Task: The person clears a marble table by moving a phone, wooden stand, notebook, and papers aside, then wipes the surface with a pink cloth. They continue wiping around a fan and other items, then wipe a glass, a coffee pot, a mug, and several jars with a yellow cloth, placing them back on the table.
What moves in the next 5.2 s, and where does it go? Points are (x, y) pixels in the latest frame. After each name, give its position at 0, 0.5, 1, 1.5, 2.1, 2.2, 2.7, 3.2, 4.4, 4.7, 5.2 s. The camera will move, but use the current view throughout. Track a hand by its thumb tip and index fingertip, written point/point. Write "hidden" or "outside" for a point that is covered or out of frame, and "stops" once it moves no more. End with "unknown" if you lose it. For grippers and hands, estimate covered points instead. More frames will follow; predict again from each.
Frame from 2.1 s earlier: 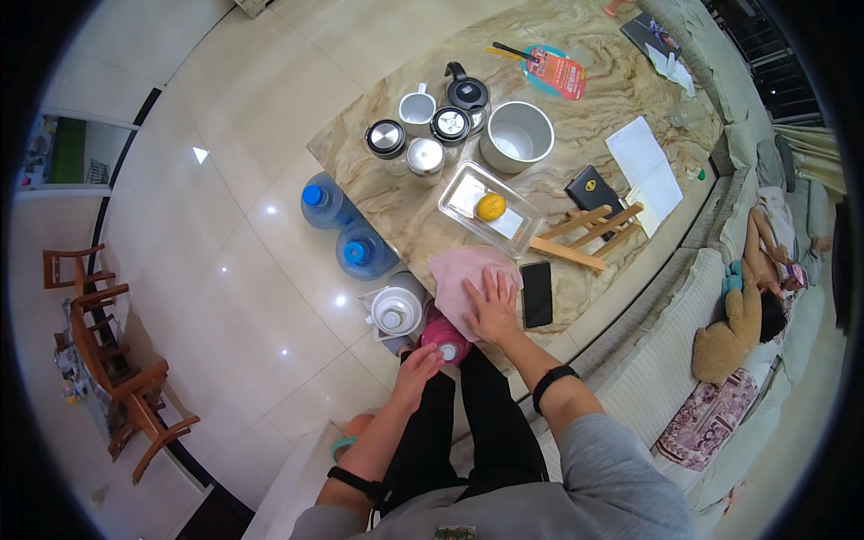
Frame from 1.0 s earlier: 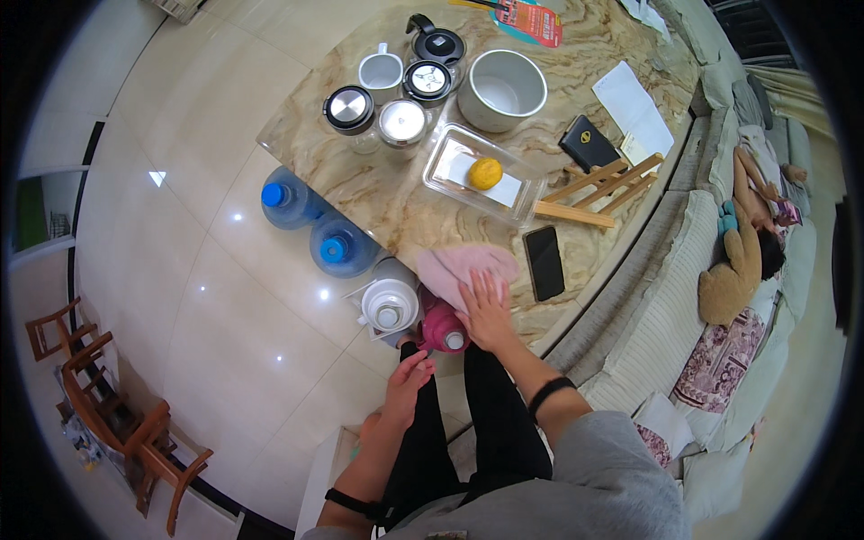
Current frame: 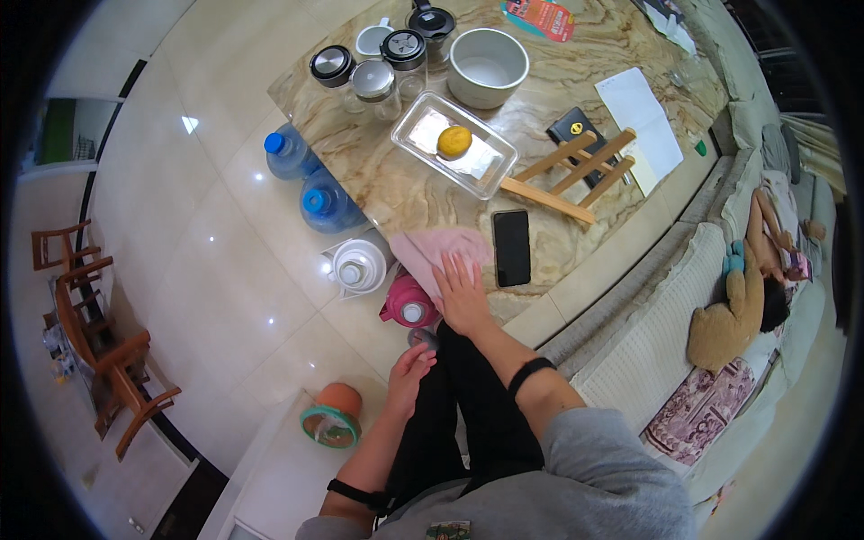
pink cloth: (435, 254) (486, 322) (553, 268) (545, 239) (466, 240) (484, 236) (484, 242) (484, 242) (484, 242) (484, 242) (455, 216)
smartphone with patterned case: (512, 247) (512, 247) (512, 247) (513, 244) (476, 344) (476, 347) (539, 343) (567, 267) hidden hidden hidden
left hand: (423, 354)/(426, 345) (419, 389)/(420, 377) (478, 312)/(458, 297) (520, 281)/(479, 256) (485, 365)/(485, 354) (485, 369)/(484, 358) (526, 374)/(523, 377) (498, 374)/(498, 368) (510, 366)/(511, 361) (509, 365)/(510, 359) (494, 375)/(495, 369)
right hand: (435, 299)/(436, 266) (502, 354)/(491, 339) (577, 292)/(569, 274) (561, 262)/(556, 232) (481, 250)/(465, 230) (477, 278)/(464, 258) (536, 354)/(532, 357) (556, 263)/(554, 260) (539, 240)/(532, 238) (558, 297)/(550, 295) (466, 239)/(451, 220)

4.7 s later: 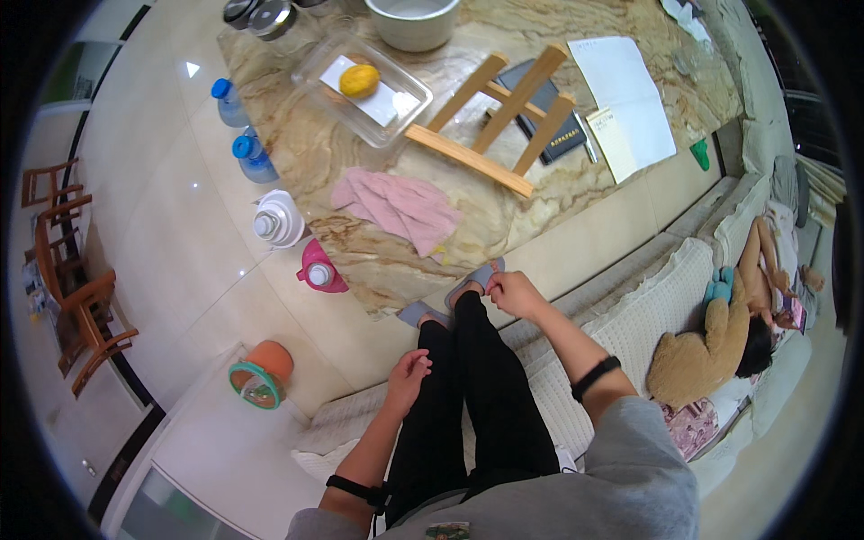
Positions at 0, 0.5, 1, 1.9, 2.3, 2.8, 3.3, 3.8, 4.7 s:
pink cloth: (397, 208) (374, 176) (432, 214) (526, 240) (567, 234) (551, 142) (537, 189) (481, 178) (466, 100)
wooden easel stand: (493, 121) (493, 121) (493, 121) (493, 121) (494, 122) (497, 104) (430, 228) (376, 242) (375, 239)
left hand: (423, 358)/(427, 352) (402, 367)/(407, 359) (392, 364)/(399, 356) (494, 216)/(462, 194) (525, 169)/(478, 153) (489, 155)/(441, 126) (418, 253)/(415, 227) (363, 261)/(356, 243) (361, 262)/(342, 244)
right hand: (494, 290)/(486, 287) (380, 204)/(365, 179) (428, 244)/(411, 216) (550, 247)/(535, 239) (582, 234)/(569, 206) (544, 146)/(542, 132) (487, 221)/(473, 207) (494, 167)/(492, 144) (488, 153)/(456, 120)

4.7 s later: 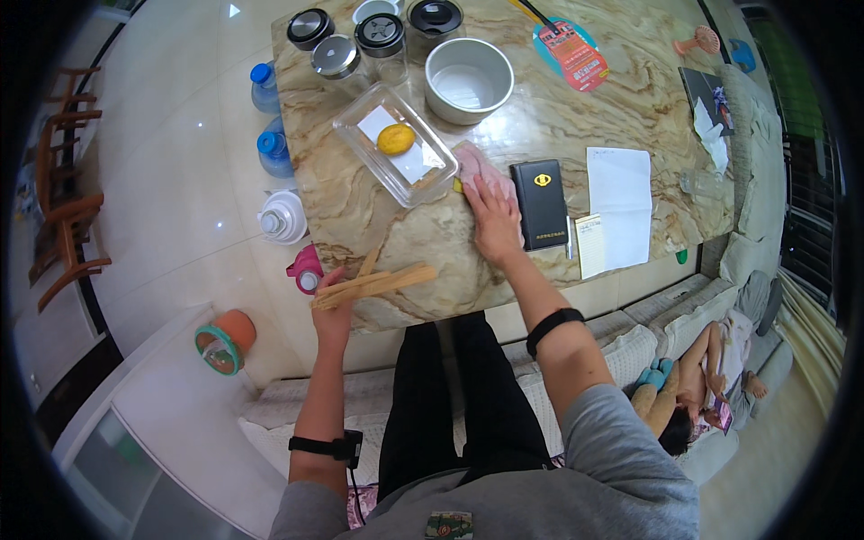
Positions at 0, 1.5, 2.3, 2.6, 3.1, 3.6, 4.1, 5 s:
pink cloth: (481, 175) (484, 248) stops
black notebook with gold emblem: (541, 204) (515, 204) (515, 223) (523, 235) (472, 310) (543, 284) (564, 255) (588, 213)
silver pen: (568, 238) (568, 238) (568, 238) (568, 238) (561, 211) (583, 218) (581, 235) (622, 198)
small yellow notepad: (590, 246) (590, 246) (590, 246) (590, 246) (590, 246) (575, 233) (580, 236) (610, 196)
left hand: (353, 289)/(340, 270) (410, 341)/(411, 329) (398, 344)/(400, 332) (424, 343)/(426, 330) (464, 312)/(461, 298) (534, 287)/(529, 278) (560, 255)/(550, 250) (581, 212)/(573, 211)
right hand: (483, 224)/(465, 189) (502, 202)/(538, 184) (503, 216)/(541, 212) (510, 225)/(535, 218) (542, 232)/(558, 224) (576, 235)/(580, 230) (575, 246)/(579, 242) (610, 203)/(612, 205)

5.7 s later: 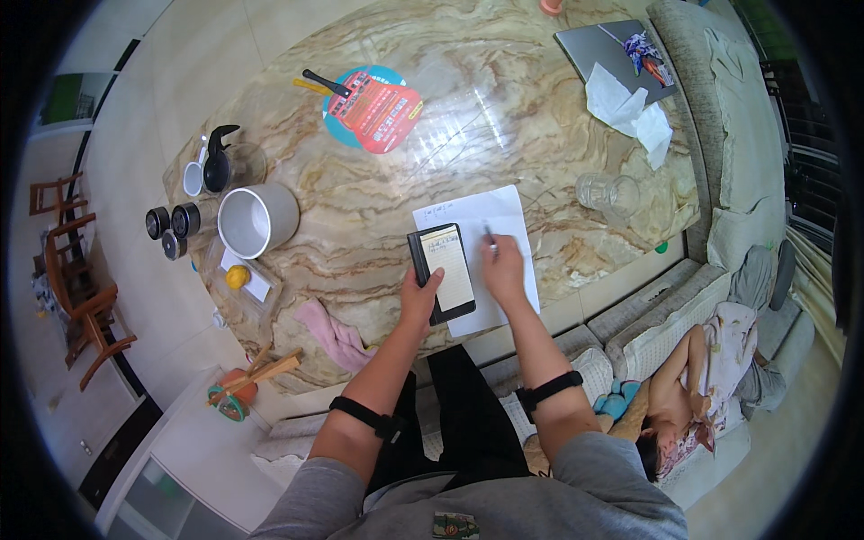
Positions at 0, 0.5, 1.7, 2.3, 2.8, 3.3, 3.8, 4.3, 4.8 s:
black notebook with gold emblem: (441, 275) (450, 272) (399, 301) (353, 324) (351, 345) (510, 292) (657, 92) (614, 60) (619, 73)
silver pen: (490, 239) (527, 236) (520, 264) (374, 352) (424, 347) (588, 297) (695, 117) (667, 80) (645, 56)
small yellow notepad: (447, 269) (458, 265) (402, 294) hidden hidden hidden hidden hidden (617, 68)
white paper sheet with writing: (479, 250) (484, 254) (479, 281) (403, 330) (396, 362) (552, 314) (671, 129) (630, 80) (630, 78)
left hand: (441, 269)/(434, 263) (451, 272)/(439, 266) (398, 302)/(391, 291) (367, 334)/(381, 321) (378, 356)/(378, 334) (543, 322)/(521, 282) (606, 257)/(591, 221) (548, 256)/(531, 236) (549, 258)/(536, 241)
right hand: (485, 246)/(491, 239) (521, 245)/(528, 239) (504, 268)/(510, 262) (374, 365)/(376, 345) (398, 377)/(418, 341) (563, 323)/(566, 292) (683, 135)/(689, 118) (634, 69)/(634, 56) (635, 64)/(648, 49)

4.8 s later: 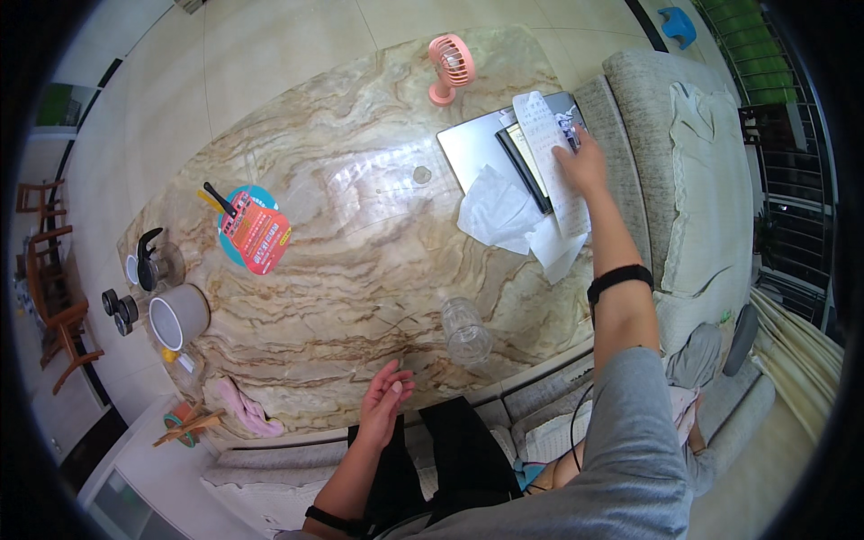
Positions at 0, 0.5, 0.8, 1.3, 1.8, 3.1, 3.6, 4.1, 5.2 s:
silver pen: (574, 135) (598, 153) (549, 159) (488, 162) (496, 175) stops
white paper sheet with writing: (551, 165) (567, 143) (584, 155) stops
white tissues: (501, 215) (501, 215) (501, 215) (501, 215) (504, 264) (541, 285) (523, 277) (492, 282) (480, 191)
left hand: (396, 385)/(394, 362) (389, 386)/(390, 366) (391, 390)/(392, 371) (383, 395)/(386, 377) (383, 397)/(386, 381) (387, 396)/(391, 382) unknown
right hand: (555, 150)/(578, 127) (593, 162)/(603, 148) (552, 173)/(553, 155) (506, 194)/(507, 176) (520, 271)/(519, 261) (566, 282)/(559, 274) (538, 271)/(557, 258) (513, 289)/(514, 267) (506, 221)/(502, 185)

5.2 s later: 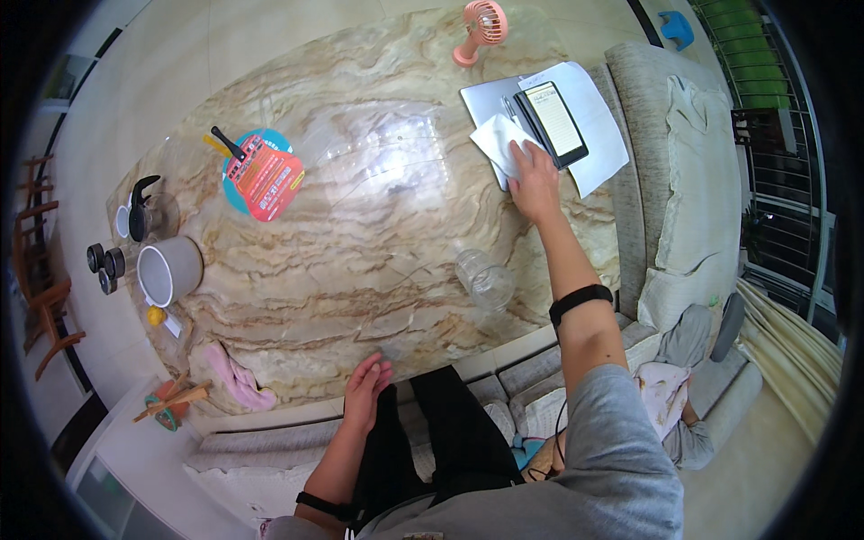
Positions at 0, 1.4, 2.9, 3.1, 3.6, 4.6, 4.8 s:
pink cloth: (239, 379) (239, 379) (232, 356) (230, 353) (403, 236) (401, 315) (518, 265)
clear glass mug: (485, 279) (346, 377) (197, 319) stops
left hand: (375, 368)/(378, 355) (369, 383)/(326, 350) (261, 407)/(243, 393) (263, 404)/(242, 389) (293, 387)/(261, 368) (316, 368)/(272, 356) (328, 362)/(274, 352)
right hand: (520, 178)/(519, 143) (359, 398)/(349, 337) (242, 388)/(227, 370) (244, 383)/(229, 363) (413, 271)/(409, 240) (419, 348)/(406, 321) (513, 300)/(519, 269)

